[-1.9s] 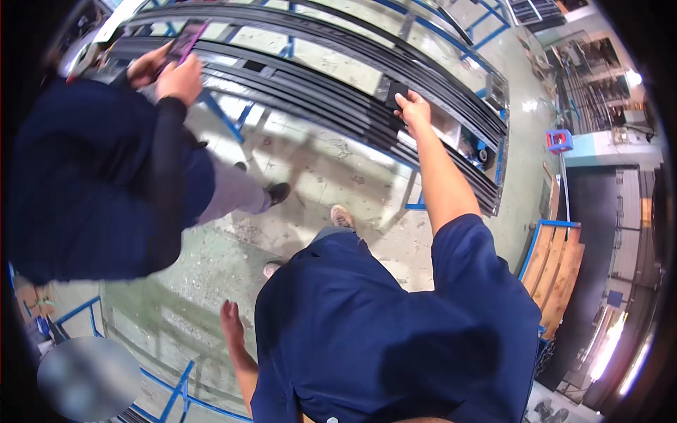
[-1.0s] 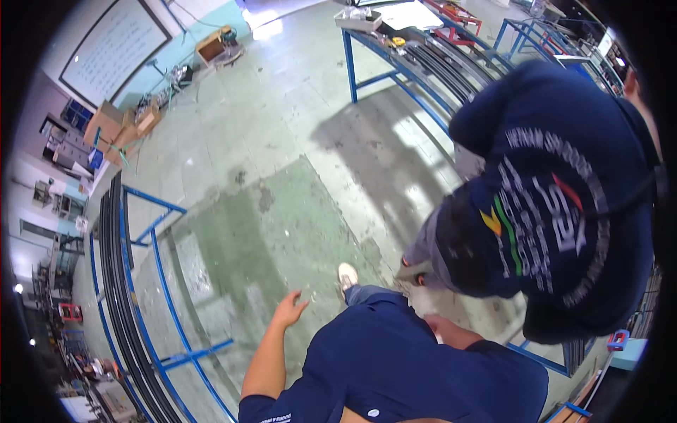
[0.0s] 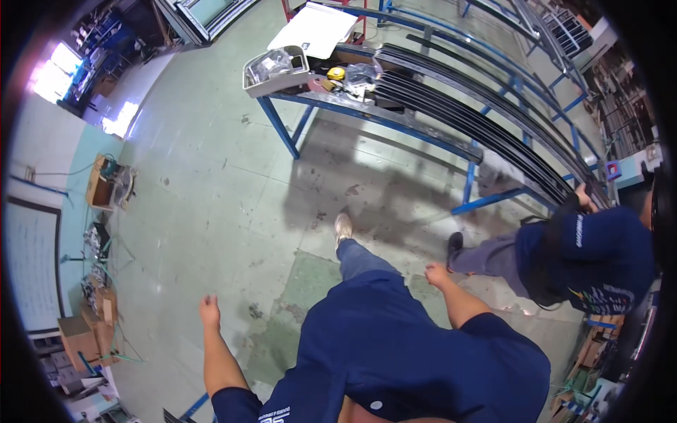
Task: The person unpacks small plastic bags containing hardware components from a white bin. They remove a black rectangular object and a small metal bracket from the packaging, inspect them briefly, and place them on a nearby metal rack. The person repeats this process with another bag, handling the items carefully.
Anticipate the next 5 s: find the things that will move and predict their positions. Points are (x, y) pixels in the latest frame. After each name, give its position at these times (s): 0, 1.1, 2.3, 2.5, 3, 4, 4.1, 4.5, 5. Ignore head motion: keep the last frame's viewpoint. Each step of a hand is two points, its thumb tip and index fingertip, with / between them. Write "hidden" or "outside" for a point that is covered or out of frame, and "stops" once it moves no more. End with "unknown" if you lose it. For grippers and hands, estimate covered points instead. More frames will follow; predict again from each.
clear labeled bag of small dark hardware: (275, 66) (274, 67) (270, 52) (274, 48) (281, 37) (298, 61) (299, 64) (294, 55) (276, 40)
clear labeled bag with black plates: hidden hidden hidden hidden (260, 54) (257, 24) (256, 21) (256, 14) outside
left hand: (215, 295)/(208, 295) (268, 74)/(266, 65) (262, 46)/(269, 52) (264, 47)/(271, 49) (261, 37)/(266, 35) (254, 33)/(259, 37) (255, 31)/(259, 34) (258, 32)/(261, 32) (274, 39)/(271, 38)
right hand: (425, 271)/(425, 269) (283, 74)/(286, 70) (291, 43)/(292, 44) (290, 41)/(292, 45) (304, 32)/(303, 36) (307, 59)/(308, 61) (311, 63)/(312, 64) (302, 58)/(302, 60) (290, 25)/(295, 14)

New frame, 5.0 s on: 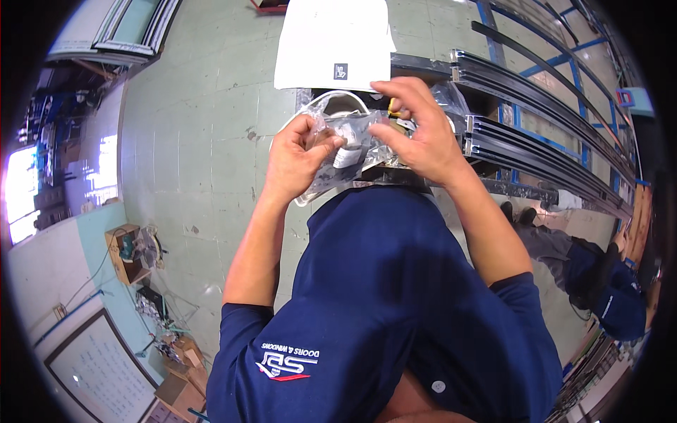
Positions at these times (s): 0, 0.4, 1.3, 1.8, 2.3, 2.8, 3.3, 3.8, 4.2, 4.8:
clear labeled bag of small dark hardware: (347, 148) (357, 157) (377, 167) (363, 156) (373, 142) (371, 132) (351, 135) (346, 135) (358, 141) (366, 158)
left hand: (337, 140)/(328, 136) (351, 150)/(358, 140) (374, 192)/(379, 156) (334, 171)/(360, 134) (352, 144)/(348, 148) (345, 138)/(348, 129) (325, 133)/(334, 125) (341, 132)/(349, 121) (351, 154)/(355, 128) (354, 162)/(362, 141)
right hand: (378, 131)/(375, 93) (384, 142)/(387, 135) (404, 179)/(401, 168) (387, 162)/(385, 148) (391, 155)/(389, 143) (392, 144)/(395, 137) (376, 157)/(379, 133) (367, 157)/(368, 133) (368, 165)/(358, 142) (373, 175)/(380, 154)

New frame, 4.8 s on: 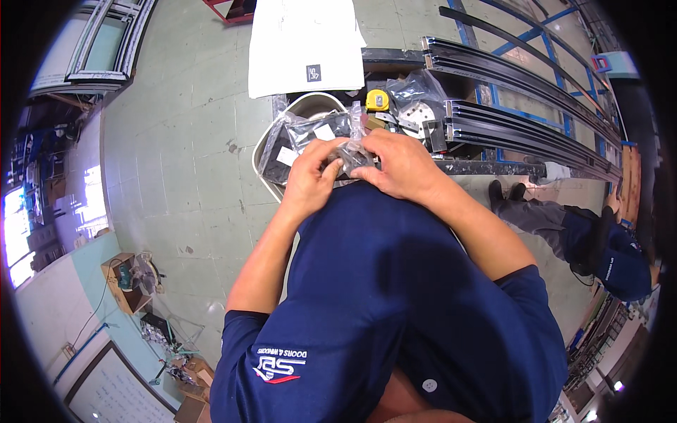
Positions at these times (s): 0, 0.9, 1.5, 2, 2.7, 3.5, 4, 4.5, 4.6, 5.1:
clear labeled bag of small dark hardware: (350, 157) (365, 157) (374, 147) (367, 142) (362, 135) (379, 145) (386, 150) (391, 152) (389, 152) (375, 86)
black rectangular part in clear bag: (416, 89) (416, 89) (416, 89) (416, 89) (421, 75) (380, 108) (390, 106) (395, 114) (392, 116) (371, 131)
left hand: (338, 162)/(344, 141) (368, 178)/(356, 146) (358, 170)/(354, 137) (361, 120)/(356, 129) (343, 126)/(346, 108) (369, 101)/(381, 100) (365, 107)/(376, 104) (375, 123)/(377, 114) (375, 124)/(376, 115) (367, 131)/(364, 109)
right hand: (359, 173)/(363, 151) (375, 151)/(381, 143) (400, 135)/(405, 138) (385, 124)/(389, 122) (453, 76)/(447, 75) (403, 142)/(402, 119) (412, 115)/(411, 98) (403, 127)/(410, 114) (401, 128)/(407, 115) (402, 139)/(395, 127)

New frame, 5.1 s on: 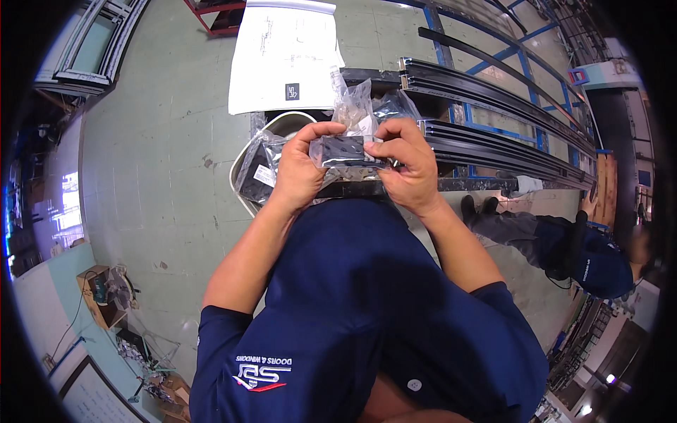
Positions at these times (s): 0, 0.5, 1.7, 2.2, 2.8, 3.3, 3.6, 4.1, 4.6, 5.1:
clear labeled bag of small dark hardware: (354, 109) (410, 118) (558, 224) (562, 207) (558, 183) (538, 198) (531, 189) (528, 178) (527, 173) (536, 147)
black rectangular part in clear bag: (347, 151) (387, 160) (531, 217) (533, 194) (528, 191) (513, 183) (503, 167) (499, 156) (497, 154) (504, 148)
left hand: (344, 152)/(343, 131) (390, 161)/(388, 132) (548, 224)/(547, 215) (552, 195)/(551, 189) (550, 203)/(542, 188) (532, 184)/(525, 172) (525, 171)/(516, 156) (528, 163)/(514, 143) (523, 158)/(510, 141) (522, 149)/(510, 124)
right hand: (378, 160)/(372, 149) (418, 176)/(425, 168) (549, 250)/(546, 242) (565, 213)/(569, 210) (558, 194)/(556, 188) (544, 182)/(542, 183) (535, 170)/(532, 172) (530, 166)/(527, 170) (529, 163)/(526, 167) (538, 153)/(537, 152)

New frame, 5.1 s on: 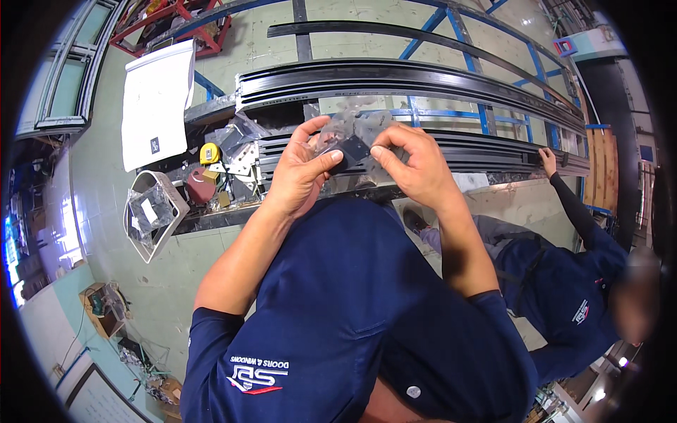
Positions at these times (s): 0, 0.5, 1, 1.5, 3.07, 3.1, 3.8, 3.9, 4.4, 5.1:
clear labeled bag of small dark hardware: (376, 143) (377, 179) (374, 175) (374, 174) (371, 144) (370, 144) (365, 152) (366, 150) (359, 150) (347, 161)
black rectangular part in clear bag: (347, 151) (356, 158) (352, 177) (343, 168) (343, 167) (342, 165) (352, 173) (350, 172) (337, 162) (330, 172)
left hand: (341, 154)/(329, 119) (347, 155)/(310, 112) (357, 167)/(353, 161) (344, 149)/(349, 154) (352, 179)/(343, 138) (353, 179)/(348, 140) (348, 179)/(352, 162) (347, 177)/(349, 162) (341, 175)/(346, 160) (336, 178)/(329, 179)
right hand: (377, 152)/(382, 150) (375, 151)/(379, 155) (372, 152)/(378, 157) (369, 160)/(371, 167) (364, 161)/(366, 163) (362, 161)/(365, 163) (354, 179)/(361, 177) (355, 179)/(362, 176) (352, 184)/(360, 176) (349, 195)/(356, 192)

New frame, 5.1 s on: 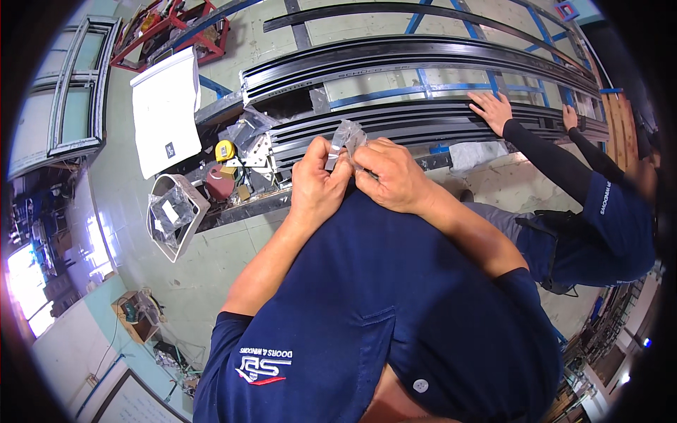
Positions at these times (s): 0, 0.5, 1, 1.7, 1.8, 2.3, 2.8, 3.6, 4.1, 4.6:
clear labeled bag of small dark hardware: (353, 137) (358, 131) (364, 133) (360, 126) (361, 124) (363, 127) (524, 144) (353, 133) (347, 125) (341, 101)
black rectangular part in clear bag: (337, 150) (336, 138) (340, 139) (341, 143) (340, 143) (333, 145) (348, 150) (339, 165) (328, 153) (358, 143)
left hand: (345, 156)/(337, 158) (342, 155)/(342, 156) (346, 156)/(344, 156) (345, 151)/(340, 147) (351, 154)/(341, 135) (352, 162)/(327, 122) (360, 167)/(339, 119) (350, 167)/(344, 149) (341, 156)/(334, 141) (346, 151)/(344, 124)
right hand: (359, 171)/(366, 168) (355, 168)/(362, 157) (362, 159)/(370, 152) (358, 153)/(359, 145) (359, 148)/(359, 142) (364, 147)/(364, 143) (523, 150)/(532, 137) (404, 141)/(407, 119) (425, 137)/(434, 122) (376, 148)/(387, 131)

